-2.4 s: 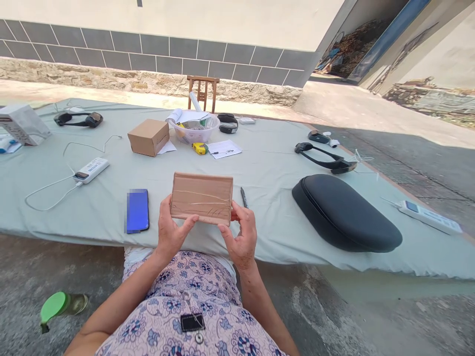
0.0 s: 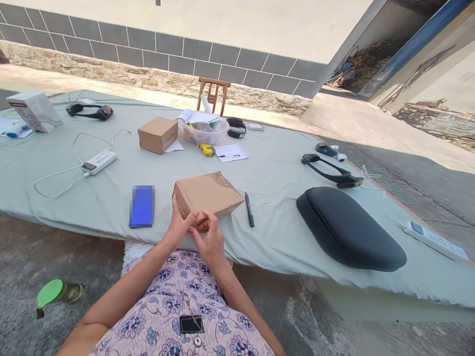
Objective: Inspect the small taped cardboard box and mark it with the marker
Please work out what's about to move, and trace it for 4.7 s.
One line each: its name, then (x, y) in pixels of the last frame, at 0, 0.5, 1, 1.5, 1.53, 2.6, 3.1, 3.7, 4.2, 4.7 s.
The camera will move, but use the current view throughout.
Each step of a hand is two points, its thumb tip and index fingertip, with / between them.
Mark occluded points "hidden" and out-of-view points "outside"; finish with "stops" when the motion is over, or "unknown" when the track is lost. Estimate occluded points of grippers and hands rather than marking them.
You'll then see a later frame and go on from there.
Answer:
taped cardboard box: (208, 197) (211, 202) (213, 201) (212, 198) (212, 198) (211, 198) (209, 198) (206, 193) (216, 192) (197, 192)
left hand: (194, 208)/(173, 196) (194, 211)/(181, 194) (184, 205)/(180, 194) (190, 209)/(187, 194) (188, 206)/(187, 194) (203, 219)/(173, 191) (203, 219)/(171, 189) (189, 213)/(178, 199) (197, 228)/(194, 227) (174, 195)/(171, 195)
right hand: (194, 226)/(203, 213) (210, 219)/(224, 205) (250, 213)/(246, 211) (247, 214)/(243, 209) (246, 214)/(243, 208) (210, 218)/(249, 204) (207, 219)/(246, 204) (232, 220)/(232, 207) (249, 212)/(243, 197) (229, 213)/(227, 201)

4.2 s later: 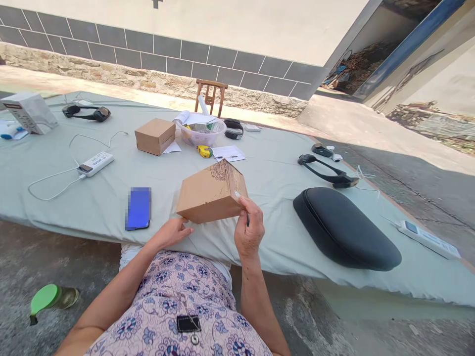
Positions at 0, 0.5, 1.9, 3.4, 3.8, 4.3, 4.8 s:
taped cardboard box: (212, 193) (194, 193) (208, 177) (207, 179) (206, 176) (209, 179) (210, 178)
black marker: (246, 212) (246, 212) (246, 212) (246, 212) (246, 212) (246, 201) (250, 210)
left hand: (193, 229)/(191, 228) (170, 197)/(167, 196) (207, 173)/(205, 164) (201, 200)/(183, 167) (201, 201)/(184, 169) (200, 205)/(185, 174) (200, 206)/(185, 174)
right hand: (245, 212)/(239, 198) (225, 214)/(223, 202) (228, 179)/(228, 167) (206, 183)/(227, 162) (200, 180)/(222, 162) (237, 204)/(237, 202) (239, 208)/(241, 196)

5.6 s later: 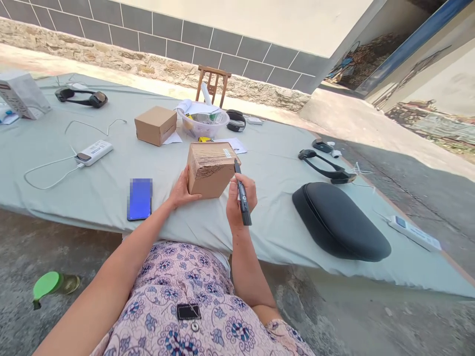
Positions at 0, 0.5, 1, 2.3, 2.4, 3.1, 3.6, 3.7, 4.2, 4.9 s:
taped cardboard box: (212, 169) (214, 168) (221, 170) (231, 173) stops
smartphone with blue screen: (140, 199) (140, 199) (140, 199) (145, 200) (146, 198) (149, 198) (151, 198) (151, 200) (172, 198) (207, 193)
left hand: (202, 197)/(187, 165) (201, 196)/(186, 164) (202, 198)/(184, 165) (133, 188)/(135, 186) (132, 187)/(133, 184) (138, 192)/(137, 199) (143, 193)/(140, 193) (143, 195)/(140, 195) (159, 192)/(153, 192) (192, 185)/(186, 187)
right hand: (231, 186)/(229, 178) (250, 198)/(244, 186) (248, 204)/(240, 192) (239, 221)/(234, 217) (240, 221)/(234, 217) (240, 221)/(233, 217) (240, 222)/(234, 217) (240, 222)/(234, 217) (223, 225)/(218, 217) (205, 231)/(210, 213)

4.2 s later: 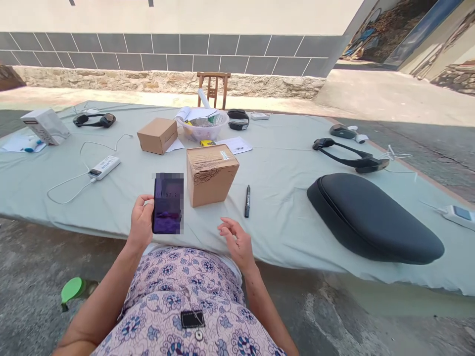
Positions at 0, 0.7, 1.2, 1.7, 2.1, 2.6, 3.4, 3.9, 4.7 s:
taped cardboard box: (212, 175) (212, 175) (212, 175) (212, 175) (212, 175) (212, 175) (213, 176) (202, 176) (201, 188)
smartphone with blue screen: (168, 204) (199, 196) (201, 175) (199, 196) (147, 200) (142, 204) stops
left hand: (156, 199)/(152, 199) (182, 189)/(180, 192) (182, 172)/(179, 179) (182, 191)/(178, 194) (137, 195)/(134, 197) (138, 195)/(134, 190) (201, 174)/(200, 162) (182, 177)/(181, 165) (197, 187)/(184, 172)
right hand: (225, 228)/(220, 219) (203, 234)/(208, 216) (207, 220)/(211, 204) (200, 229)/(204, 220) (219, 218)/(220, 212) (229, 201)/(236, 190) (219, 205)/(223, 195) (227, 202)/(225, 196) (222, 196)/(233, 196)

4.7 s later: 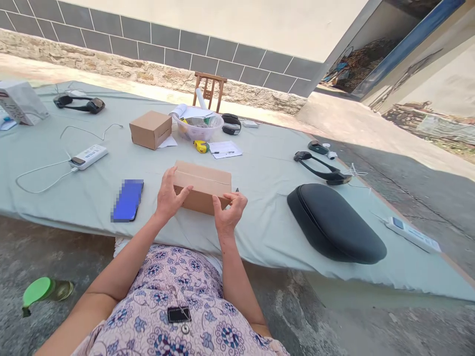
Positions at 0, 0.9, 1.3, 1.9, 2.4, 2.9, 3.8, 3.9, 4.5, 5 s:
taped cardboard box: (203, 187) (187, 185) (194, 181) (194, 186) (196, 184) (200, 186) (195, 188) (196, 185) (194, 200) (199, 198)
left hand: (190, 186)/(177, 170) (182, 186)/(182, 177) (190, 200)/(198, 189) (185, 195)/(194, 188) (193, 206)/(189, 183) (193, 210)/(190, 187) (172, 198)/(183, 184) (172, 197)/(181, 179) (174, 196)/(174, 185) (196, 208)/(177, 182)
right hand: (214, 196)/(224, 197) (211, 209)/(205, 201) (199, 211)/(191, 200) (218, 204)/(217, 198) (197, 211)/(194, 203) (199, 207)/(198, 202) (232, 206)/(231, 209) (231, 206)/(231, 209) (228, 219)/(232, 221) (211, 211)/(225, 209)

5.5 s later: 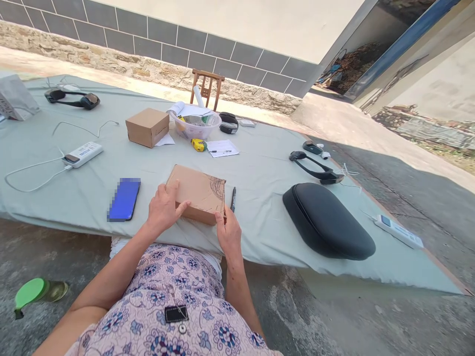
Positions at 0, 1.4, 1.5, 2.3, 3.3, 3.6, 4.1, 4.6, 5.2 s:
taped cardboard box: (197, 194) (202, 192) (201, 193) (199, 189) (208, 191) (211, 192) (206, 199) (207, 186) (205, 182)
left hand: (189, 202)/(177, 181) (187, 210)/(194, 205) (185, 207)/(193, 203) (178, 201)/(179, 184) (189, 204)/(181, 203) (206, 212)/(184, 199) (185, 195)/(178, 199) (178, 203)/(178, 204) (178, 203)/(176, 203)
right hand: (218, 212)/(219, 204) (204, 211)/(210, 204) (214, 209)/(219, 202) (207, 216)/(211, 213) (217, 215)/(228, 214) (211, 213)/(233, 213) (235, 215)/(231, 217) (216, 213)/(216, 217) (211, 214)/(213, 218)

